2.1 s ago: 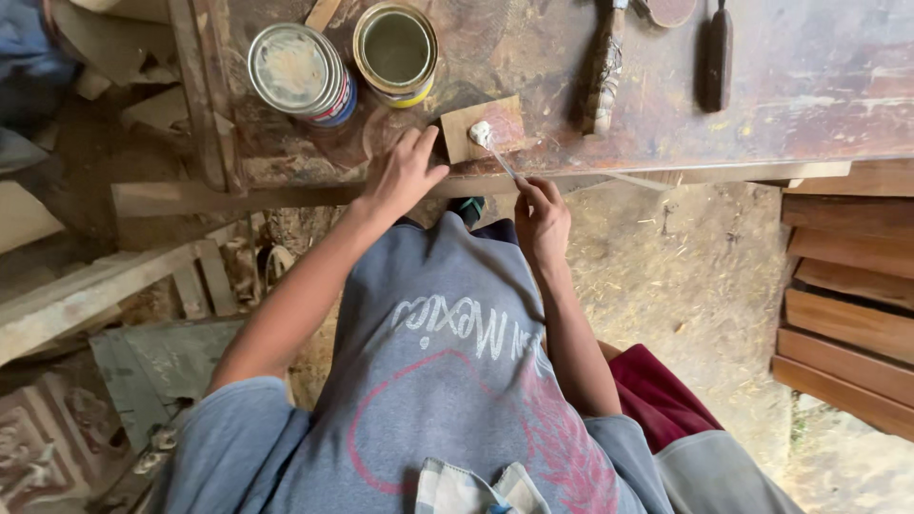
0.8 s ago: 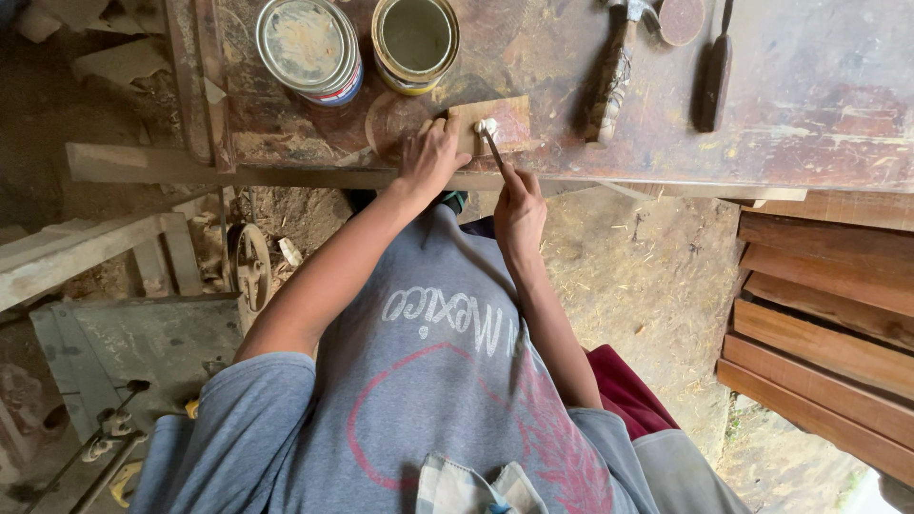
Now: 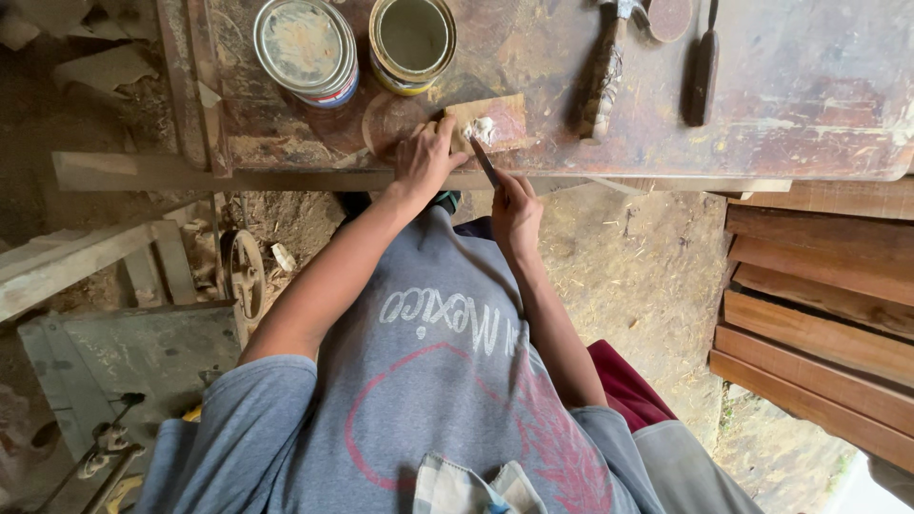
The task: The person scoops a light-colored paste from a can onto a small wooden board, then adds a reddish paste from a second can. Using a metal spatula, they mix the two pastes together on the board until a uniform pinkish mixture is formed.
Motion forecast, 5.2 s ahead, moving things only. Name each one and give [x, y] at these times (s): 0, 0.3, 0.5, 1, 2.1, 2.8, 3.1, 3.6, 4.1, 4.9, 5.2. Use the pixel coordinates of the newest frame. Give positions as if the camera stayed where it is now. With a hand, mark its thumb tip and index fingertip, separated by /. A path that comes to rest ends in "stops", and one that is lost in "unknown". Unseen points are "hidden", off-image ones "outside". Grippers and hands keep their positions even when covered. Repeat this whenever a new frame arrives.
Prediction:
metal spatula knife: [487, 167] [510, 155] [516, 126] [462, 37] [460, 8] [474, 45] [579, 94] [605, 182] [610, 201] [578, 209] [588, 218]
blue-labeled can: [308, 59] [308, 59] [308, 59] [308, 59] [308, 59] [308, 59] [308, 59] [308, 59] [308, 59] [349, 67] [357, 69]
metal can lid with pale residue: [301, 43] [301, 43] [301, 43] [301, 43] [301, 43] [301, 43] [301, 43] [336, 23] [449, 48] stops
left hand: [461, 157]/[450, 117] [465, 160]/[451, 112] [460, 132]/[427, 61] [454, 72]/outside [444, 61]/outside [450, 74]/outside [443, 91]/outside [379, 57]/outside [456, 89]/outside [360, 104]/outside [357, 96]/outside
right hand: [503, 185]/[497, 167] [521, 179]/[518, 164] [531, 143]/[522, 127] [494, 57]/[479, 47] outside/[478, 3] [506, 48]/[492, 39] [601, 115]/[598, 97] [606, 206]/[610, 189] [607, 228]/[612, 215] [556, 232]/[562, 242] [560, 238]/[567, 250]

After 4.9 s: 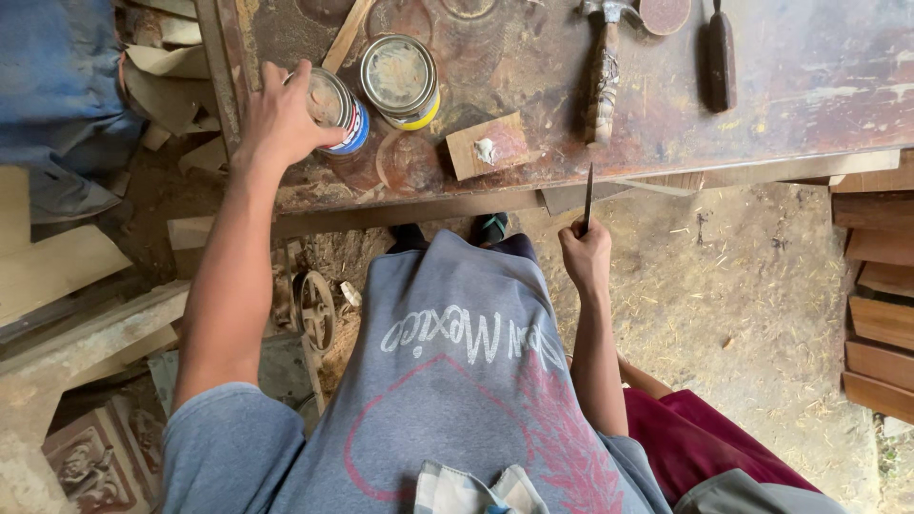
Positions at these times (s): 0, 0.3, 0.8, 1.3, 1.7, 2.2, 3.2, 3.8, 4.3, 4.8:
metal spatula knife: [587, 203] [597, 210] [606, 201] [552, 200] [435, 190] [418, 196] [417, 198] [435, 194] [439, 198] [509, 168]
blue-labeled can: [333, 116] [336, 116] [313, 110] [320, 116] [391, 179] [392, 181] [396, 183] [386, 173] stops
metal can lid with orange patches: [318, 101] [320, 99] [406, 71] [392, 71] stops
left hand: [343, 144]/[298, 62] [335, 138]/[300, 62] [429, 105]/[393, 13] [359, 145]/[284, 98] [416, 208]/[369, 159] [416, 212]/[380, 165] [419, 211]/[383, 164] [412, 194]/[353, 144] stops
right hand: [568, 231]/[576, 240] [571, 237]/[581, 247] [585, 229]/[594, 225] [574, 231]/[575, 209] [472, 215]/[458, 193] [434, 206]/[427, 195] [432, 197]/[428, 187] [462, 221]/[461, 198] [459, 214]/[454, 214] [525, 190]/[524, 177]

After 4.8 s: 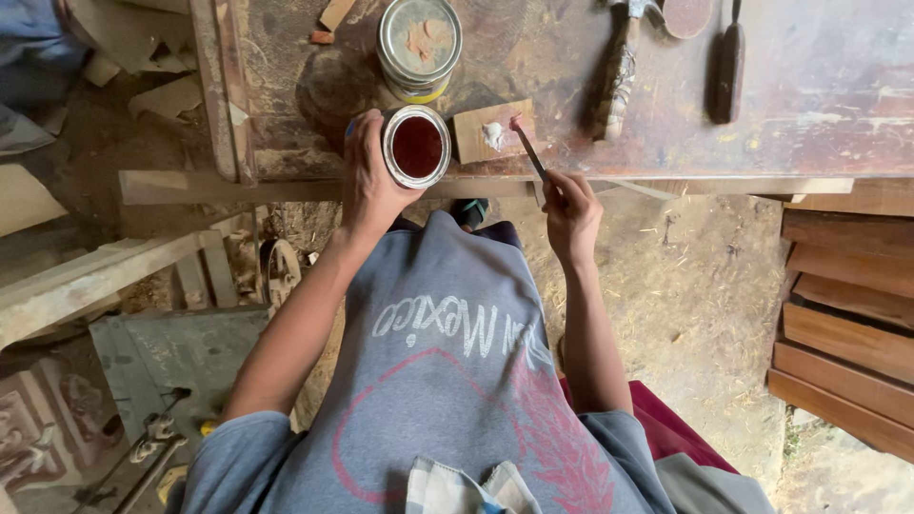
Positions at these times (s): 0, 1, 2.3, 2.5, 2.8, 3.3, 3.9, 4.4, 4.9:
metal spatula knife: [534, 158] [522, 159] [431, 169] [435, 169] [491, 179] [554, 161] [543, 165] [590, 171] [612, 186]
blue-labeled can: [407, 144] [406, 143] [408, 153] [408, 154] [410, 153] [411, 152] [387, 134] [372, 102] [383, 121]
left hand: [426, 173]/[375, 114] [426, 173]/[374, 111] [432, 189]/[395, 134] [432, 186]/[392, 132] [432, 179]/[382, 124] [430, 183]/[379, 123] [422, 173]/[355, 110] [411, 110]/[330, 39] [444, 71]/outside
right hand: [548, 183]/[548, 170] [545, 192]/[532, 172] [442, 181]/[441, 177] [458, 179]/[450, 165] [522, 199]/[521, 179] [570, 187]/[579, 167] [555, 200]/[547, 185] [592, 212]/[596, 196] [612, 228]/[617, 213]

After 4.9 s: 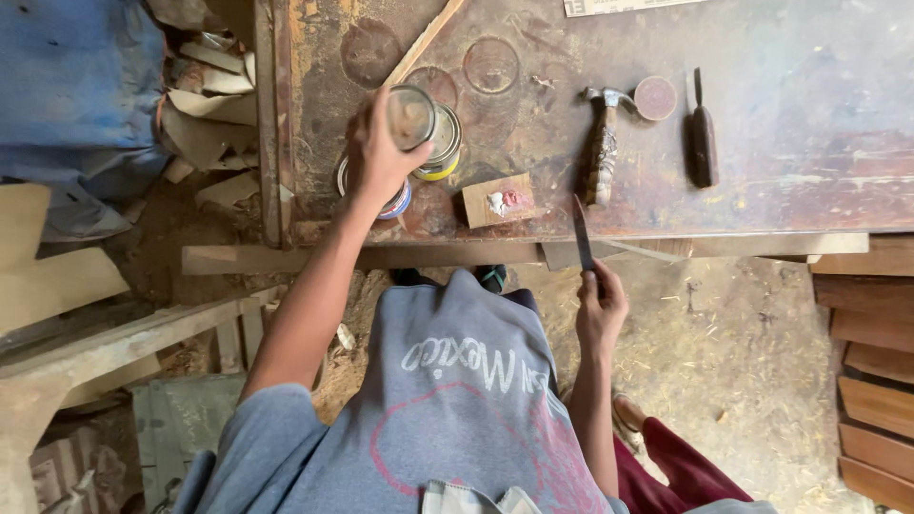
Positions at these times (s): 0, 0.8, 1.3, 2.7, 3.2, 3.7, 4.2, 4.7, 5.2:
metal spatula knife: [583, 238] [591, 244] [585, 261] [550, 214] [534, 215] [536, 217] [532, 224] [524, 229] [528, 221]
small wooden board: [498, 200] [498, 200] [478, 206] [505, 204] stops
blue-labeled can: [380, 191] [375, 190] [352, 195] stops
metal can lid with orange patches: [406, 117] [365, 183] [338, 192] stops
left hand: [429, 151]/[378, 89] [397, 208]/[356, 156] [455, 238]/[450, 183] [493, 245]/[468, 199] stops
right hand: [587, 275]/[590, 262] [592, 275]/[593, 265] [610, 278]/[612, 268] [566, 232]/[565, 222] [549, 225]/[547, 217] [551, 227]/[549, 223] [545, 236]/[543, 230] [533, 247]/[534, 241] [544, 230]/[535, 224]

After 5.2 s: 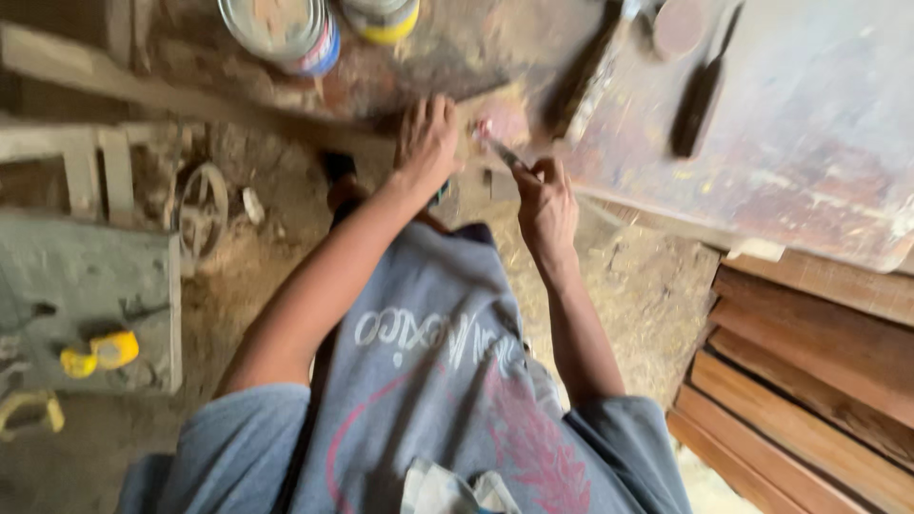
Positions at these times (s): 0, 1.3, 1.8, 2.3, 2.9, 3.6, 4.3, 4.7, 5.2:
metal spatula knife: [510, 157] [513, 139] [508, 136] [510, 147] [514, 163] [520, 157] [507, 144] [497, 166] [502, 151]
right hand: [525, 174]/[516, 163] [528, 154]/[504, 139] [531, 153]/[515, 148] [536, 152]/[508, 139] [530, 168]/[519, 155] [528, 178]/[526, 167] [524, 155]/[519, 145] [516, 182]/[512, 169] [521, 174]/[512, 164]

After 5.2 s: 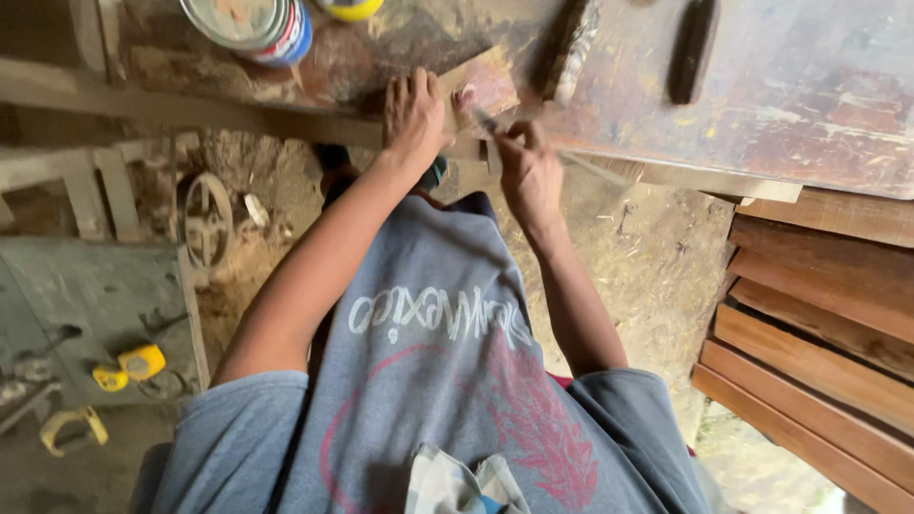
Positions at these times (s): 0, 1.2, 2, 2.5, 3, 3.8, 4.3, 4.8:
metal spatula knife: [488, 124] [513, 147] [507, 138] [508, 132] [510, 161] [501, 141] stops
small wooden board: [476, 90] [478, 135] [475, 137] [479, 134] [486, 130] [491, 103] stops
left hand: [448, 141]/[431, 79] [462, 97]/[471, 86] [457, 97]/[468, 87] [461, 94]/[470, 82] [464, 90]/[479, 77] [460, 148]/[448, 90] stops
right hand: [512, 145]/[501, 135] [529, 168]/[525, 156] [528, 141]/[517, 132] [529, 147]/[521, 131] [526, 181]/[523, 167] [516, 157]/[507, 149] [521, 157]/[510, 153] [525, 160]/[510, 153]

